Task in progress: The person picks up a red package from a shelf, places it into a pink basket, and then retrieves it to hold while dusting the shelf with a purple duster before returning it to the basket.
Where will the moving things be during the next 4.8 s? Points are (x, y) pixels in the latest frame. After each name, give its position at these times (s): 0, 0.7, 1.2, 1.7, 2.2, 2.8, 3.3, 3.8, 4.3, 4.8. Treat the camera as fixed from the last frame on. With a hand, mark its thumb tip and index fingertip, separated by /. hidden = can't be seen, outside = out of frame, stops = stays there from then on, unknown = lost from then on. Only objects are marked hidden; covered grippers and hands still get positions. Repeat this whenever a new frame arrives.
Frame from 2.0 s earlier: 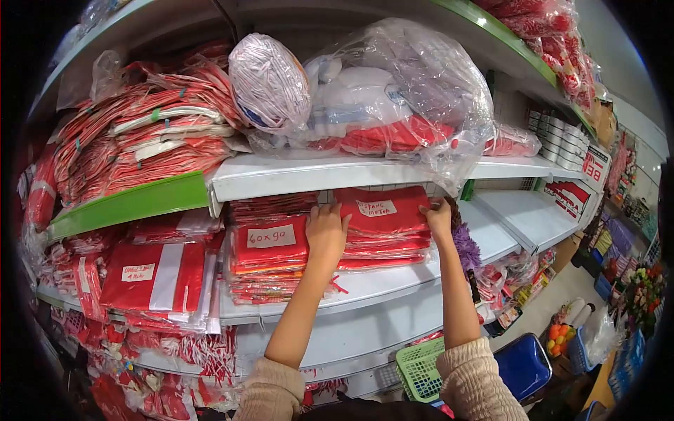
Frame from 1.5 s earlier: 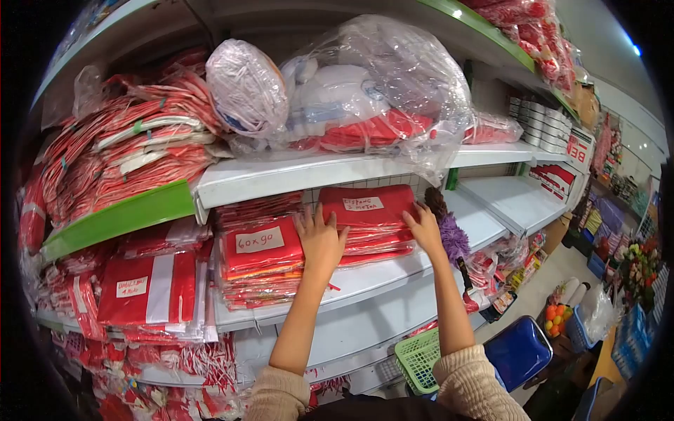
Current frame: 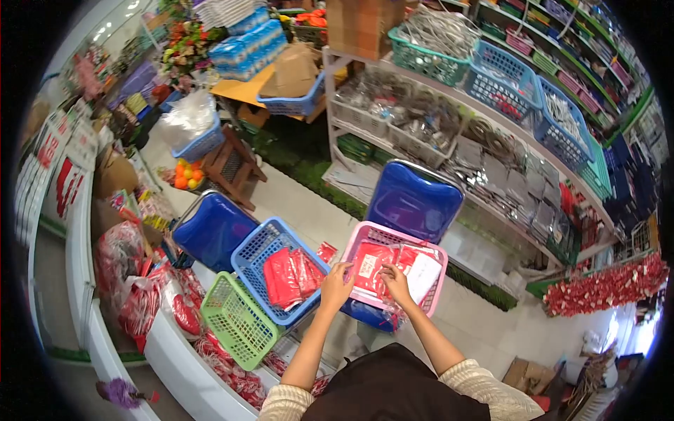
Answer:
red labelled flag package: (372, 267) (372, 265) (374, 267) (377, 245) (285, 236) (156, 375) outside outside (171, 392) (161, 383)
purple and brown feather duster: (121, 394) (121, 394) (121, 394) (121, 394) (121, 394) (121, 394) (122, 396) (136, 387) (164, 397) (165, 357)
left hand: (354, 275)/(350, 265) (363, 278)/(352, 273) (363, 271)/(357, 273) (360, 255)/(356, 250) (265, 275)/(265, 264) (161, 401)/(155, 372) outside outside (180, 406)/(173, 395) (170, 398)/(162, 388)
right hand: (382, 274)/(382, 264) (379, 273)/(384, 271) (383, 275)/(387, 277) (391, 260)/(395, 255) (316, 252)/(315, 233) (165, 361)/(147, 335) (131, 402)/(119, 390) (165, 386)/(153, 378) (206, 386)/(190, 383) (225, 355)/(209, 349)

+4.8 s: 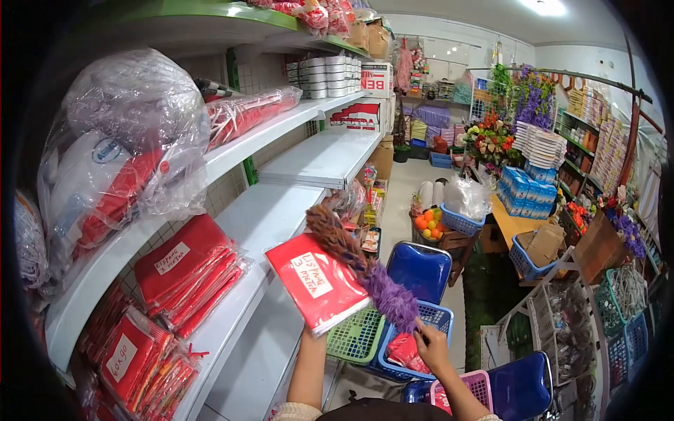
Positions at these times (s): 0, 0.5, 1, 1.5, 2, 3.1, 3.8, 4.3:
red labelled flag package: (316, 280) (310, 287) (316, 287) (287, 304) (259, 336) (295, 317) (270, 327) (271, 331)
purple and brown feather duster: (381, 287) (378, 295) (364, 294) (316, 236) (255, 230) (261, 234) (257, 232) (313, 275)
left hand: (301, 289)/(315, 282) (297, 289)/(310, 275) (291, 290)/(315, 271) (266, 318)/(280, 296) (240, 349)/(245, 329) (249, 334)/(275, 309) (253, 351)/(256, 334) (253, 342)/(261, 324)
right hand: (415, 333)/(416, 320) (407, 347)/(410, 333) (415, 326)/(412, 314) (364, 265)/(358, 252) (287, 245)/(280, 233) (313, 303)/(307, 289) (291, 250)/(286, 237) (362, 305)/(359, 292)

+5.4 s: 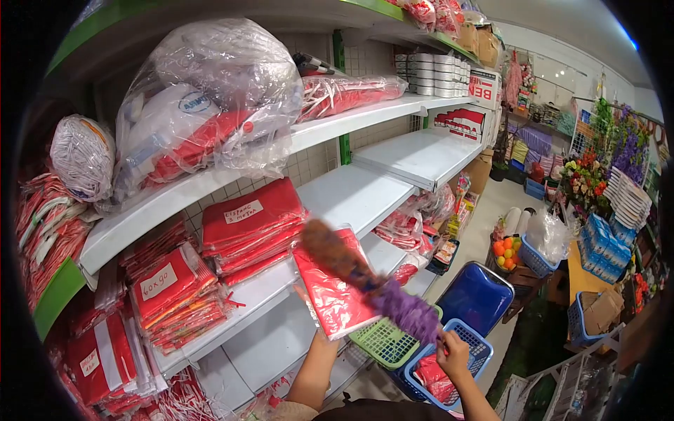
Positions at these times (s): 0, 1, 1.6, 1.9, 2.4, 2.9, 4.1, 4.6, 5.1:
red labelled flag package: (336, 286) (328, 290) (326, 294) (321, 294) (369, 268) (339, 275) (249, 211) stops
purple and brown feather duster: (390, 299) (371, 241) (346, 212) stops
left hand: (324, 285)/(345, 274) (298, 300)/(319, 286) (285, 298)/(309, 279) (286, 289)/(314, 270) (314, 284)/(313, 266) (289, 294)/(288, 285) (232, 232)/(212, 223) (229, 232)/(213, 224) (366, 277)/(363, 267)
right hand: (437, 343)/(436, 329) (405, 284)/(408, 272) (369, 239)/(373, 229) (334, 327)/(326, 291) (398, 281)/(396, 270) (373, 277)/(371, 265) (278, 204)/(283, 192) (292, 210)/(297, 194) (388, 279)/(388, 273)

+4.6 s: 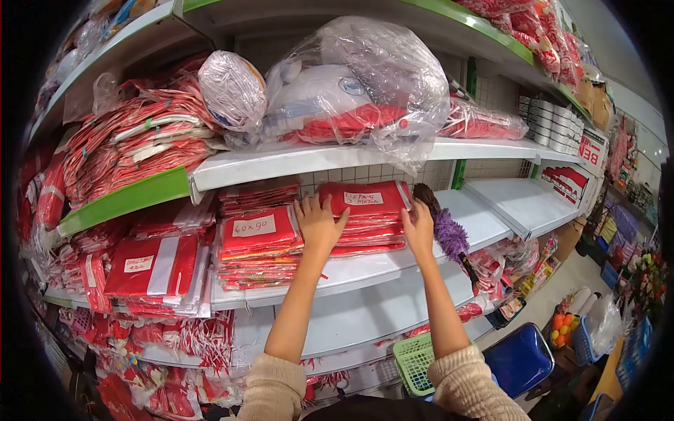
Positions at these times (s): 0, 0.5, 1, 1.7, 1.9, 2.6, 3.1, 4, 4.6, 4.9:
red and white flag package: hidden hidden outside outside outside outside outside (514, 403) (458, 339) (415, 313)
left hand: (342, 209)/(329, 197) (446, 294)/(447, 283) (504, 389)/(511, 385) outside outside outside outside (495, 376)/(508, 399) (439, 329)/(465, 330) (390, 305)/(417, 302)
right hand: (406, 210)/(414, 198) (462, 304)/(464, 299) (496, 404)/(501, 401) outside outside outside outside outside (499, 339)/(511, 326) (494, 282)/(494, 275)

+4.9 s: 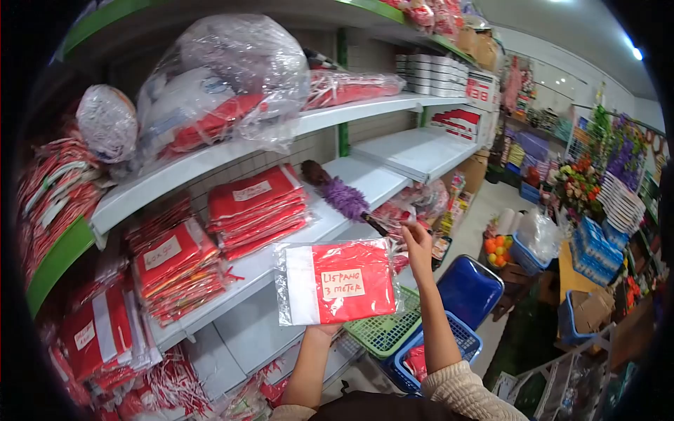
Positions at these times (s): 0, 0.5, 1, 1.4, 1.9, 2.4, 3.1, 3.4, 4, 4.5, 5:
red and white flag package: (336, 282) (300, 283) (319, 271) (341, 256) (342, 251) (339, 251) (302, 261) (294, 265) (313, 264) (358, 231) (310, 264)
purple and brown feather duster: (344, 198) (342, 199) (391, 231) (373, 281) (377, 296) (380, 291) (356, 204) (334, 191) stops
left hand: (310, 282)/(333, 271) (279, 284)/(296, 271) (295, 274)/(314, 259) (323, 252)/(338, 242) (325, 255)/(338, 251) (315, 261)/(330, 266) (282, 265)/(299, 252) (273, 269)/(290, 256) (291, 266)/(308, 252) (307, 256)/(310, 243) (297, 273)/(323, 259)
right hand: (402, 228)/(401, 223) (365, 225)/(362, 211) (414, 278)/(419, 268) (417, 318)/(415, 306) (429, 321)/(427, 309) (432, 316)/(429, 304) (393, 236)/(389, 224) (362, 215)/(357, 206) (354, 264)/(346, 258) (391, 246)/(395, 233) (313, 307)/(303, 281)

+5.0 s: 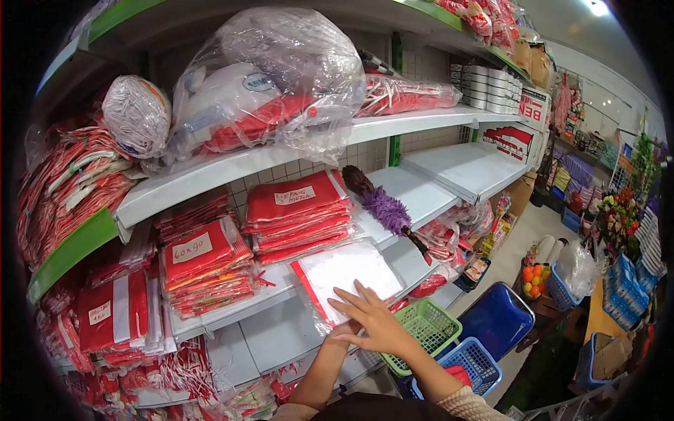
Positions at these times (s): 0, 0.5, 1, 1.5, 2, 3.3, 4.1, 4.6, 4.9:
red and white flag package: (347, 282) (338, 282) (331, 282) (348, 279) (364, 275) hidden (346, 282) (419, 256) (396, 257)
purple and brown feather duster: (386, 210) (381, 208) (395, 245) (404, 298) (416, 310) (401, 229) (385, 208) stops
right hand: (342, 329)/(336, 301) (407, 241)/(410, 227) (421, 295)/(425, 285) (438, 344)/(441, 334) (449, 356)/(454, 347) (435, 266)/(433, 255) (340, 322)/(338, 283) (446, 270)/(431, 255) (428, 263)/(414, 251)

